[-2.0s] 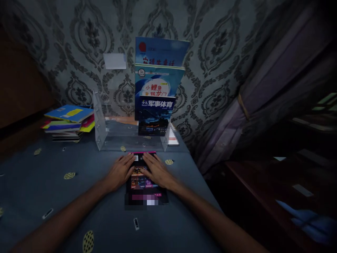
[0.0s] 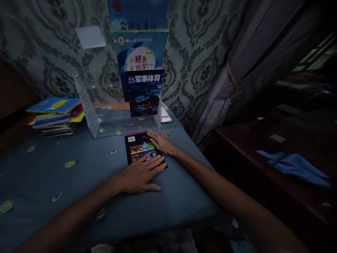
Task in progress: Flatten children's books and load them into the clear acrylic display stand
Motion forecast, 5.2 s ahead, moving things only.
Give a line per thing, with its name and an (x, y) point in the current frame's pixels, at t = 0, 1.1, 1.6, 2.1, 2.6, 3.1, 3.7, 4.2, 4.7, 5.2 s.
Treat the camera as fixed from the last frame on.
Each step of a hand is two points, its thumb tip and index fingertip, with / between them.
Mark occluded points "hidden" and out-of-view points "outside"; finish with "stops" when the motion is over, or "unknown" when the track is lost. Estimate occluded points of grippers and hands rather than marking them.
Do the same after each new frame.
purple and black book with magenta title band: (144, 150) (146, 177) (147, 195) (127, 160) (144, 160) stops
left hand: (162, 190)/(168, 166) (159, 231)/(165, 188) (148, 223)/(160, 209) (127, 128)/(112, 136) (133, 136)/(133, 137) (132, 149)/(134, 144) (132, 150)/(134, 143) (150, 162)/(150, 143) (162, 199)/(171, 172) (145, 154)/(145, 141)
right hand: (151, 139)/(145, 134) (166, 197)/(158, 176) (182, 232)/(162, 190) (154, 169)/(157, 176) (156, 166)/(162, 173) (147, 154)/(142, 152) (149, 142)/(143, 136) (149, 137)/(144, 133) stops

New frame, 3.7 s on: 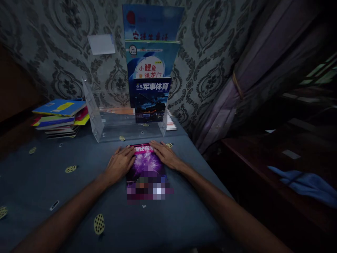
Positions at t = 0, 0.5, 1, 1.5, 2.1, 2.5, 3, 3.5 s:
left hand: (135, 157)/(137, 150) (153, 172)/(154, 151) (166, 216)/(177, 185) (149, 163)/(148, 149) (152, 158)/(155, 146) (150, 153)/(148, 142) (143, 154)/(140, 143) (144, 155)/(140, 144)
right hand: (153, 150)/(147, 143) (153, 145)/(148, 140) (152, 146)/(148, 141) (153, 147)/(148, 141) (157, 140)/(152, 134) (153, 146)/(148, 142) (148, 163)/(148, 147) (116, 245)/(117, 196)

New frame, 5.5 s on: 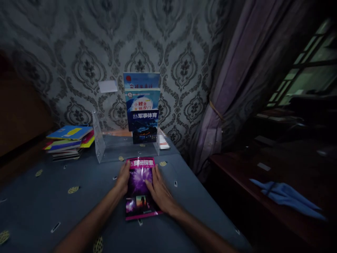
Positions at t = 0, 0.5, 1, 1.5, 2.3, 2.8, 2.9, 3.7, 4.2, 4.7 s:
purple and black book with magenta title band: (142, 186) (142, 167) (143, 170) (146, 120) (145, 124) (145, 128) stops
left hand: (131, 158)/(134, 163) (131, 147)/(135, 144) (132, 173)/(134, 154) (133, 127)/(133, 110) (137, 126)/(134, 118) (136, 127)/(135, 124) stops
right hand: (145, 180)/(152, 167) (147, 161)/(155, 144) (159, 173)/(156, 158) (157, 128)/(159, 113) (157, 129)/(155, 118) (159, 129)/(155, 122) (159, 128)/(155, 123) stops

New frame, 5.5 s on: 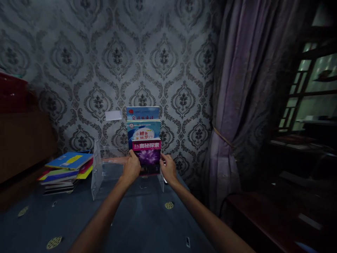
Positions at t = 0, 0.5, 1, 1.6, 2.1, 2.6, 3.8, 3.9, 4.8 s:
thin blue book with yellow patch: (69, 160) (69, 160) (69, 160) (70, 160) (68, 163) (61, 176) (140, 240) (145, 236) (145, 236)
left hand: (134, 160)/(134, 154) (135, 159)/(133, 153) (97, 168)/(100, 160) (79, 168)/(74, 165) (61, 176)/(67, 169) (39, 205)/(56, 187) outside outside (133, 149)/(133, 156)
right hand: (161, 160)/(157, 153) (161, 160)/(158, 153) (165, 175)/(165, 166) (156, 191)/(156, 181) (156, 200)/(153, 192) (154, 201)/(150, 197) (157, 201)/(152, 197) (156, 203)/(151, 199) (158, 148)/(156, 150)

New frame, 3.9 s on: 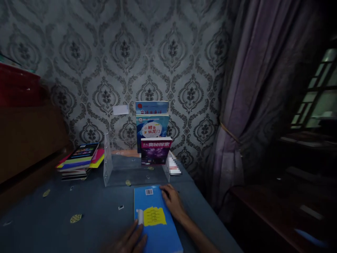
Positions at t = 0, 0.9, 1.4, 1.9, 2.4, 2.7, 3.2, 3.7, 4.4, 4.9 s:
thin blue book with yellow patch: (154, 217) (154, 216) (154, 216) (154, 216) (154, 216) (153, 217) (153, 216) (153, 216) (148, 217) (137, 220)
left hand: outside/(148, 237) (142, 142)/(142, 149) (141, 144)/(140, 150) (141, 146)/(138, 149) (140, 170)/(140, 171) (133, 197)/(137, 195) (134, 197)/(136, 191) (136, 196)/(138, 190) (140, 192)/(145, 187) (156, 202)/(154, 194)
right hand: (163, 191)/(158, 188) (166, 142)/(163, 143) (167, 145)/(164, 143) (167, 147)/(165, 145) (164, 166)/(161, 163) (141, 206)/(133, 192) (153, 198)/(152, 186) (159, 192)/(154, 183) (165, 190)/(159, 183) (169, 197)/(162, 191)

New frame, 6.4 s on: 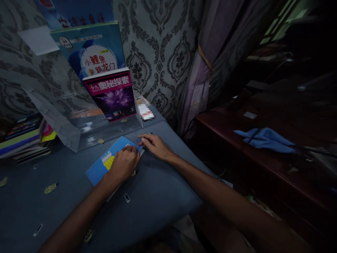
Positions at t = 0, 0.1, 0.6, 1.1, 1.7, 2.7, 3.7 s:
right hand: (142, 139)/(135, 137) (142, 139)/(135, 137) (142, 139)/(135, 138) (142, 139)/(135, 138) (141, 139)/(135, 140) (127, 141)/(121, 142) (143, 151)/(134, 148)

